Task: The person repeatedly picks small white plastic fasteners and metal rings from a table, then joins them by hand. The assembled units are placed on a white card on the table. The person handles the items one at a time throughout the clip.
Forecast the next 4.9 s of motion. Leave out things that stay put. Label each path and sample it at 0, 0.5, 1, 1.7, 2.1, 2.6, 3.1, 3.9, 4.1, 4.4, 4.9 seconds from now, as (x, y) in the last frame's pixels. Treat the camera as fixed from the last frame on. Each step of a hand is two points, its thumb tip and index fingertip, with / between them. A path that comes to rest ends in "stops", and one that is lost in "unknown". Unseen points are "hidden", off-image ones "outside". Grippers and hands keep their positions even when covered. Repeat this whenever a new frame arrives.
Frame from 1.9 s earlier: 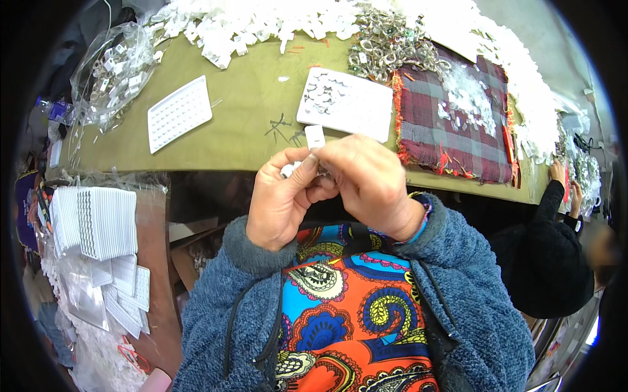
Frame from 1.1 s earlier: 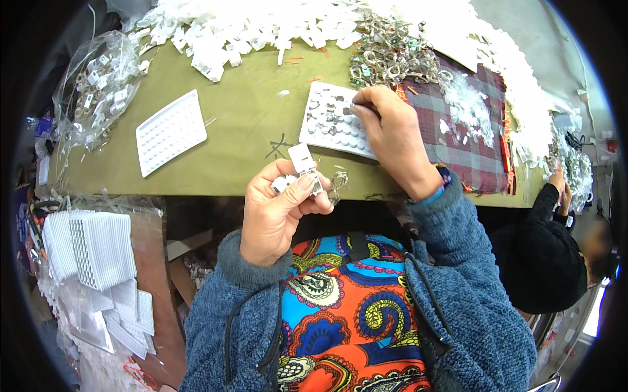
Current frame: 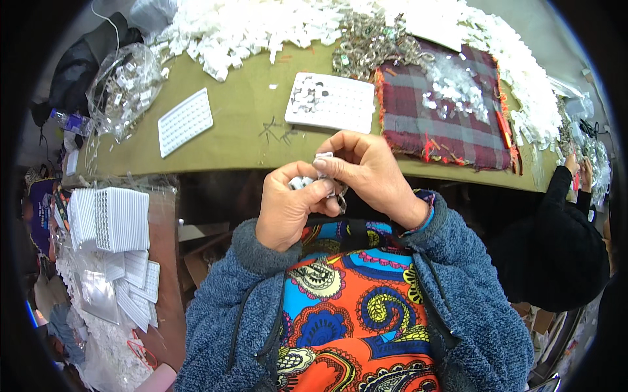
white plastic hinged case: (324, 163) (307, 173) (332, 186) (361, 183) (338, 168) (320, 170) (335, 166) hidden hidden hidden hidden
closed white plastic case: (299, 182) (289, 173) (315, 178) (343, 172) (312, 168) (291, 171) (306, 168) hidden hidden hidden hidden
left hand: (327, 180)/(327, 178) (292, 164)/(317, 160) (322, 173)/(332, 175) (354, 174)/(356, 171) (320, 164)/(335, 155) (304, 167)/(315, 155) (324, 165)/(329, 157) (180, 58)/(173, 61) (224, 74)/(214, 74) (229, 65)/(224, 66) (283, 103)/(297, 101)
right hand: (320, 162)/(320, 161) (315, 199)/(306, 167) (336, 205)/(341, 174) (421, 118)/(425, 116) (354, 169)/(355, 161) (332, 167)/(335, 159) (344, 166)/(345, 158) (353, 158)/(352, 152) (351, 161)/(352, 156) (359, 160)/(360, 153) (309, 119)/(301, 106)

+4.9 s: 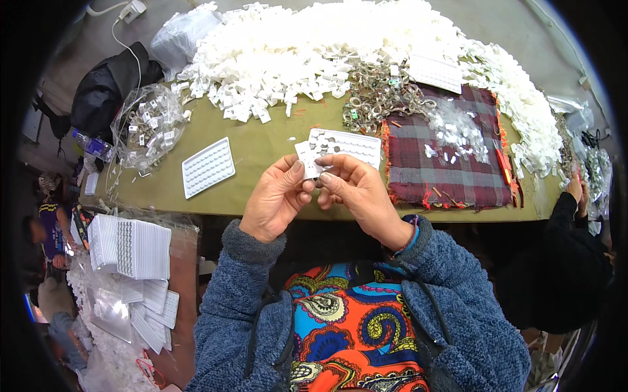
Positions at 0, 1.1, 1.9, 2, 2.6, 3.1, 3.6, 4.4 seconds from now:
white plastic hinged case: (312, 167) hidden (350, 189) (346, 195) (332, 196) (336, 174) (401, 89) (329, 108)
white plastic hinged case: (304, 151) (276, 132) stops
coiled wire loop: hidden hidden hidden hidden hidden (389, 106) (413, 106) (391, 19)
left hand: (299, 160)/(311, 156) (296, 163)/(295, 161) (339, 209)/(342, 195) (337, 205)/(344, 196) (328, 208)/(332, 196) (338, 182)/(340, 175) (401, 97)/(396, 92) (333, 115)/(330, 113)
right hand: (323, 176)/(315, 162) (346, 197)/(340, 192) (348, 192)/(347, 188) (346, 198)/(343, 197) (357, 123)/(355, 121) (391, 94)/(388, 97) (401, 72)/(397, 76) (386, 19)/(383, 22)

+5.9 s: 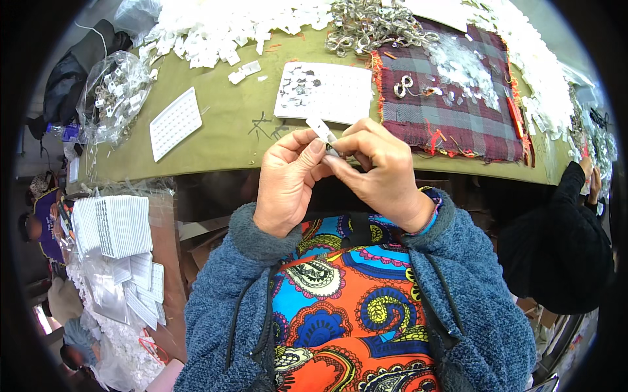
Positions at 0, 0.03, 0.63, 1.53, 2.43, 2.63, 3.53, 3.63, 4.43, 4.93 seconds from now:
white plastic hinged case: (323, 133) (323, 134) (312, 142) (310, 152) (319, 151) (320, 146) (290, 132) (288, 131) (295, 131) (285, 135)
coiled wire loop: (332, 150) (332, 150) (366, 161) (366, 161) (358, 191) (350, 185) (316, 156) (314, 151) (315, 156) (305, 156)
left hand: (312, 139)/(321, 131) (312, 139)/(321, 131) (326, 149)/(317, 140) (326, 154)/(315, 151) (315, 154)/(328, 146) (316, 153)/(330, 144) (281, 142)/(300, 129) (279, 140)/(299, 126) (288, 145)/(304, 132) (283, 146)/(295, 135)
right hand: (335, 161)/(337, 148) (334, 161)/(336, 149) (349, 164)/(349, 160) (342, 164)/(348, 160) (350, 168)/(345, 167) (350, 159)/(352, 147) (325, 100)/(324, 93) (326, 96)/(323, 90) (314, 145)/(300, 134) (308, 136)/(290, 116)

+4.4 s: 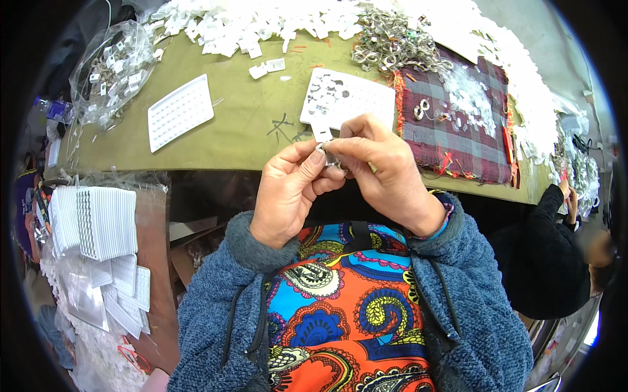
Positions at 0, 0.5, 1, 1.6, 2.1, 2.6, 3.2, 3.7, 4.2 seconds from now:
white plastic hinged case: (323, 139) (310, 141) (303, 144) (300, 138) (332, 146) (345, 155) (333, 183) (341, 175) (366, 186)
coiled wire loop: (339, 166) (329, 165) (329, 170) (327, 165) (341, 168) (363, 188) (345, 210) (364, 206) (380, 202)
left hand: (314, 152)/(329, 141) (308, 152)/(318, 143) (302, 153)/(310, 145) (296, 146)/(308, 136) (321, 157)/(335, 147) (341, 170)/(351, 159) (315, 169)/(341, 172) (326, 159)/(347, 165) (360, 173)/(365, 177)
right hand: (343, 155)/(332, 144) (336, 145)/(327, 124) (336, 119)/(330, 103) (340, 121)/(341, 113) (344, 158)/(346, 148) (372, 166)/(360, 160) (341, 200)/(339, 177) (346, 195)/(358, 180) (464, 138)/(465, 136)

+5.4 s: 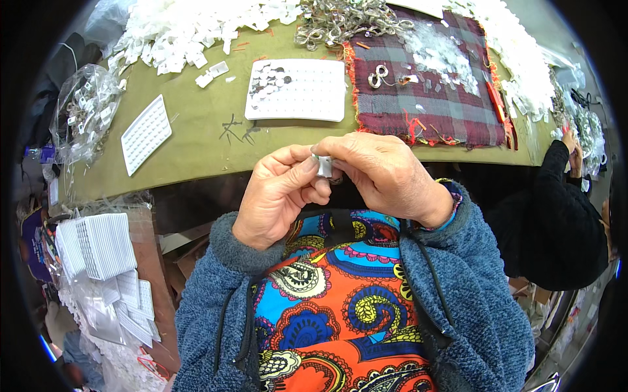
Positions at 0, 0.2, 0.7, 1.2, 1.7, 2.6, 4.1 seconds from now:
white plastic hinged case: (324, 166) (323, 162) (325, 161) (313, 155) (299, 148) (255, 118) (274, 167)
white plastic hinged case: (212, 74) (212, 74) (212, 74) (212, 74) (212, 74) (212, 74) (318, 135)
coiled wire loop: (337, 178) (338, 172) (342, 157) (340, 161) (339, 165) hidden hidden
coiled wire loop: (378, 75) (378, 75) (378, 75) (386, 62) (340, 132) (407, 104) (387, 154)
left hand: (307, 159)/(325, 151) (310, 157)/(327, 152) (311, 154)/(327, 147) (321, 162)/(334, 165) (327, 138)/(332, 146) (278, 108)/(289, 107) (295, 154)/(294, 129)
right hand: (345, 167)/(319, 148) (340, 157)/(328, 138) (352, 146)/(349, 137) (404, 89)/(398, 76) (368, 135)/(364, 95) (422, 85)/(404, 79) (378, 106)/(362, 105)

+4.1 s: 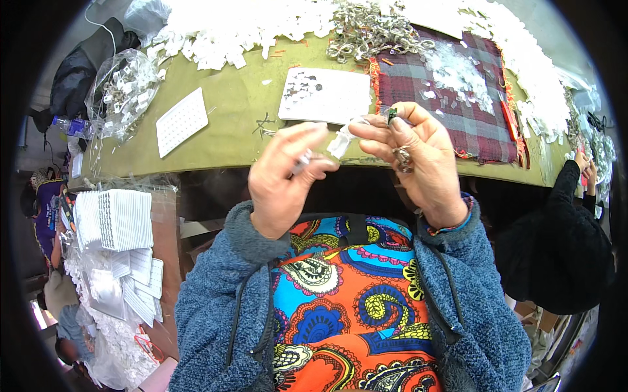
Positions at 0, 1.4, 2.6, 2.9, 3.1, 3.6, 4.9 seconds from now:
white plastic hinged case: (302, 162) (297, 166) (293, 166) (293, 168) (290, 168) (297, 165) (295, 171)
white plastic hinged case: (342, 140) (332, 149) (314, 149) (317, 150) (317, 154) (318, 143) (334, 159)
coiled wire loop: (402, 157) (353, 190) (364, 176) (355, 169) (355, 170) (360, 177) hidden
left hand: (321, 152)/(323, 130) (311, 161)/(320, 149) (317, 162)/(310, 146) (319, 164)/(309, 148) (315, 163)/(305, 148) (306, 154)/(317, 147) (309, 164)/(318, 154)
right hand: (397, 115)/(383, 114) (332, 163)/(330, 160) (336, 168)/(340, 162) (336, 165)/(339, 162) (330, 160)/(332, 157) (334, 167)/(335, 164) (333, 162)/(337, 144)

